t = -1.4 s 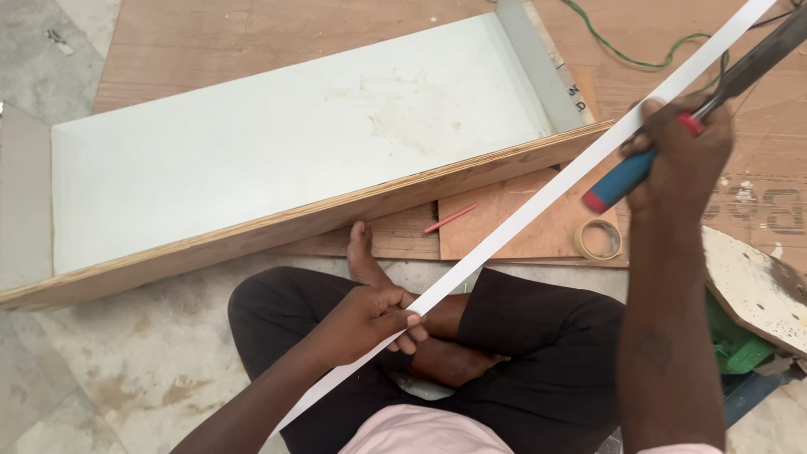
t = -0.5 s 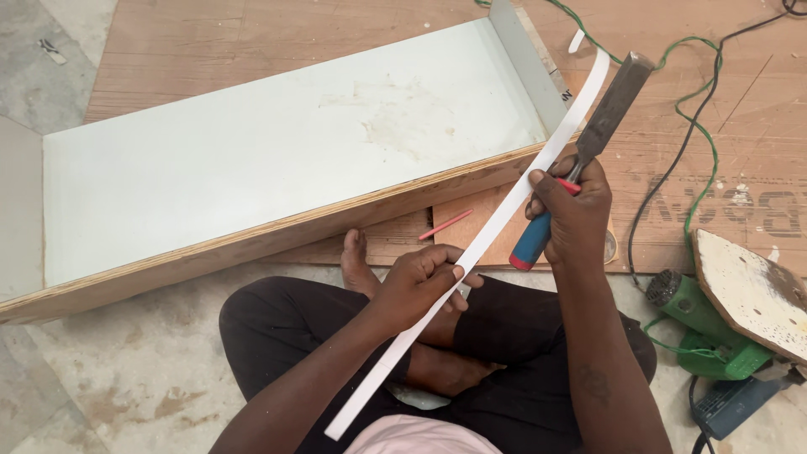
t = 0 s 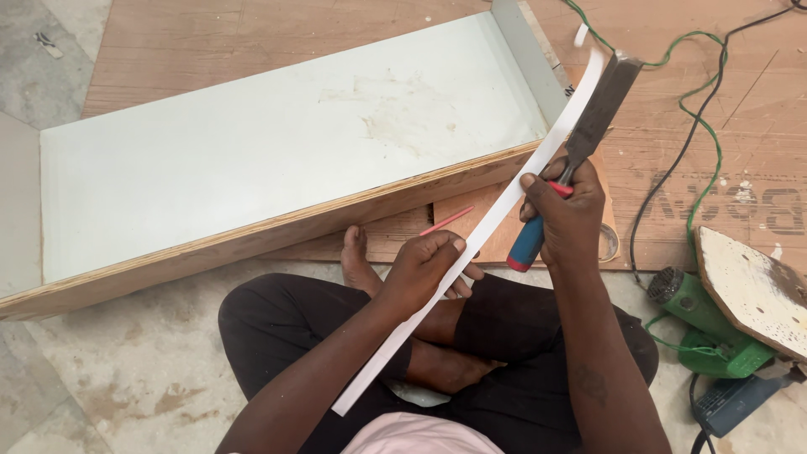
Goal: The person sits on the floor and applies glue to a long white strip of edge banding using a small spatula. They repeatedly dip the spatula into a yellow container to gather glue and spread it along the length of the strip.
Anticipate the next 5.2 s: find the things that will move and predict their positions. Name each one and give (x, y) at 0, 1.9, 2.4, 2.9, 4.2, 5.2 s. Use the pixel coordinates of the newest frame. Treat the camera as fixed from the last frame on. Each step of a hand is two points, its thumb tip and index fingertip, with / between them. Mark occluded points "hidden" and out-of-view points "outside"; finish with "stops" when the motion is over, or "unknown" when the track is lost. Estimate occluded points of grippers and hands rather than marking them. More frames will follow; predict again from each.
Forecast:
long white edge banding strip: (507, 202) hidden hidden (484, 210) (493, 169) (293, 220)
chisel with blue and red handle: (567, 174) hidden hidden (553, 170) (559, 157) (497, 173)

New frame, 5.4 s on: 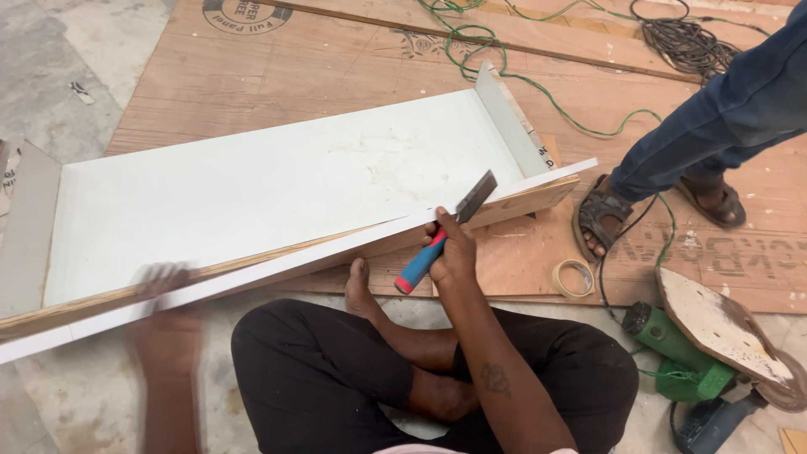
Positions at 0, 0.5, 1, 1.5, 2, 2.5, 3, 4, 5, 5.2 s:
long white edge banding strip: (296, 260) (294, 239) (317, 233) (290, 242) (300, 239) (332, 211) (302, 247) (305, 249) (343, 229) (346, 228)
chisel with blue and red handle: (448, 228) (467, 214) (446, 225) (492, 217) (509, 212) (571, 206) (521, 221) (504, 218) (493, 255) (500, 255)
left hand: (150, 291)/(154, 270) (223, 255)/(234, 246) (281, 239)/(279, 231) (201, 264)/(176, 250) (168, 258)/(134, 244) (182, 221)/(171, 220) (202, 263)/(201, 270) (227, 265)/(226, 284) (435, 212)/(432, 200) (436, 211)/(433, 200)
right hand: (441, 209)/(442, 214) (461, 195)/(461, 199) (437, 210)/(444, 213) (484, 200)/(491, 206) (497, 209)/(505, 198) (555, 201)/(568, 187) (510, 207)/(517, 209) (491, 204)/(503, 208) (491, 247)/(499, 256) (505, 251)/(526, 252)

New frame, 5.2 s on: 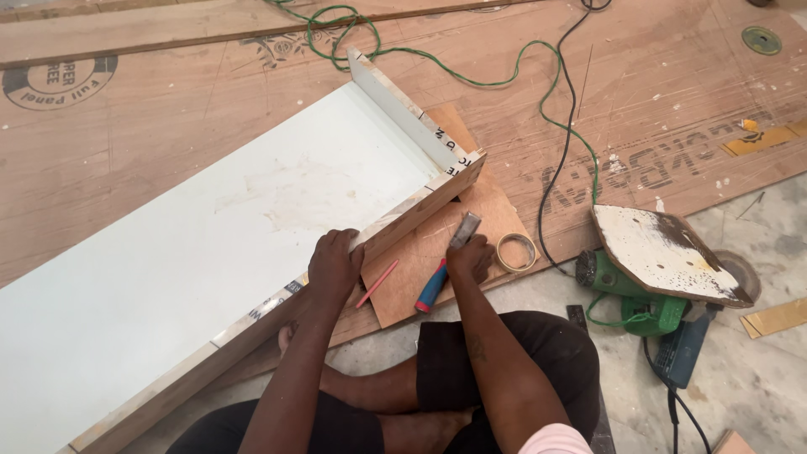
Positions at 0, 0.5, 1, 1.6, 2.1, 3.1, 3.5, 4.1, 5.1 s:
long white edge banding strip: (265, 308) (265, 302) (270, 306) (268, 306) (298, 291) (388, 234) (388, 238) (403, 223) (356, 260)
left hand: (362, 246)/(353, 234) (363, 243)/(354, 232) (363, 245)/(353, 235) (362, 244)/(353, 235) (366, 251)/(359, 238) (362, 265)/(357, 250) (367, 268)/(359, 252) (404, 237)/(393, 213) (440, 201)/(431, 191)
right hand: (452, 249)/(474, 242) (447, 196)/(439, 175) (450, 186)/(438, 171) (444, 184)/(438, 172) (466, 182)/(459, 169) (471, 175)/(468, 168) stops

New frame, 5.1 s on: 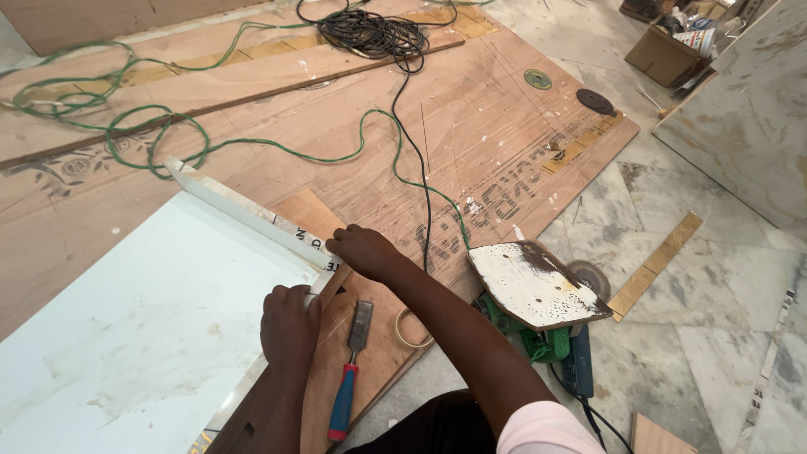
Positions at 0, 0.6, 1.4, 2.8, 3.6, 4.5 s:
long white edge banding strip: (227, 410) (223, 410) outside (205, 437) outside outside
left hand: (319, 301)/(306, 291) (320, 301)/(309, 288) (314, 302)/(304, 286) (338, 274)/(330, 265) (337, 273)/(328, 264) outside/(166, 436)
right hand: (343, 254)/(336, 249) (345, 244)/(354, 233) (342, 247)/(348, 238) (340, 245)/(348, 244) (342, 238)/(348, 241) (313, 322)/(303, 304)

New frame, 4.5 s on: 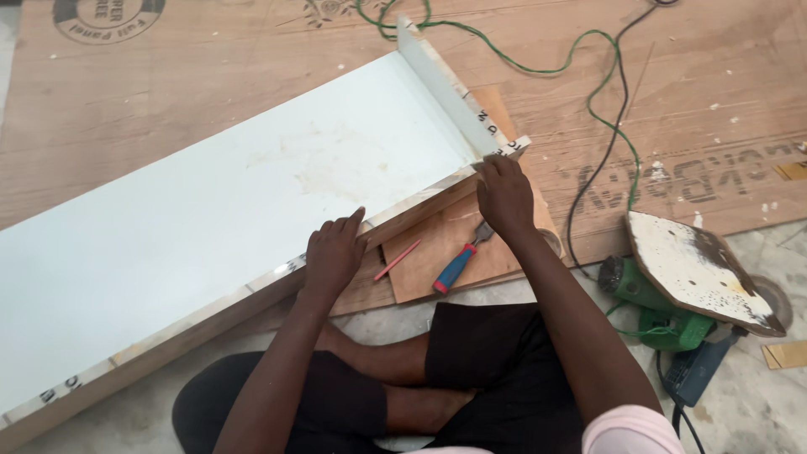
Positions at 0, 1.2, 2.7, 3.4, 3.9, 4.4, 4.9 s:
long white edge banding strip: (267, 280) (261, 294) (307, 250) stops
chisel with blue and red handle: (470, 247) (544, 233) (535, 235) stops
yellow glue container: hidden hidden outside (504, 209) (496, 224) (498, 227) (519, 206)
small white spatula: hidden hidden hidden (514, 211) (505, 214) (502, 220) (533, 208)
left hand: (366, 242)/(360, 210) (329, 277)/(324, 249) outside (482, 225)/(475, 204) (475, 240)/(465, 228) (480, 241)/(469, 228) (499, 220)/(487, 212)
right hand: (480, 183)/(479, 164) (511, 256)/(511, 257) outside (537, 233)/(534, 212) (528, 230)/(518, 212) (526, 241)/(524, 225) (551, 209)/(554, 206)

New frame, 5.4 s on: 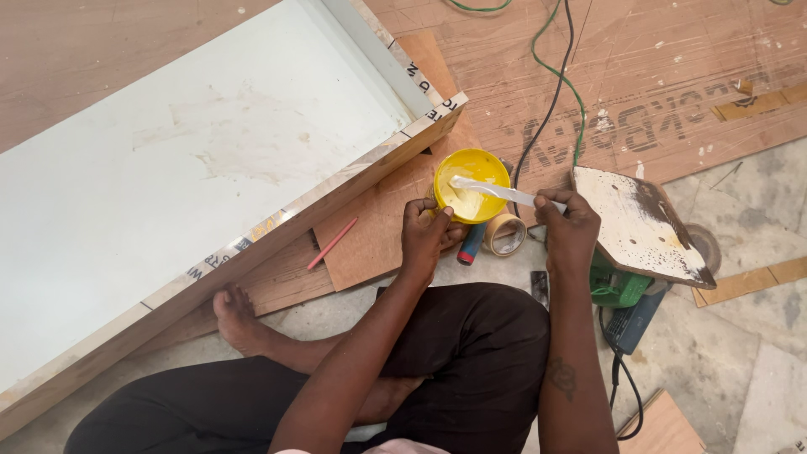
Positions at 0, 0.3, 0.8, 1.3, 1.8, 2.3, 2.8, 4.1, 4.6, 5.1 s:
long white edge banding strip: (212, 262) (212, 262) (212, 262) (212, 262) (212, 262) (212, 262) (212, 262) (274, 246) (259, 380) (332, 354)
yellow glue container: (472, 187) (470, 189) (471, 192) (469, 190) (472, 193) (474, 191) (482, 181) (503, 228) stops
small white spatula: (499, 192) (495, 199) (510, 187) (510, 189) (508, 193) (508, 188) (526, 184) (559, 174) (590, 192) (484, 200)
left hand: (448, 210)/(435, 205) (449, 210)/(435, 203) (445, 216)/(432, 208) (307, 219)/(296, 185) (442, 237)/(426, 212) (456, 215)/(437, 189) (469, 205)/(449, 186) (248, 263)/(232, 269) outside (336, 329)/(338, 314)
right hand: (536, 198)/(541, 193) (534, 217)/(539, 207) (556, 210)/(556, 204) (551, 211)/(547, 208) (551, 220)/(552, 211) (548, 217)/(552, 207) (556, 214)/(551, 217) (548, 223)/(543, 211) (571, 244)/(566, 228) (495, 236)/(487, 234)

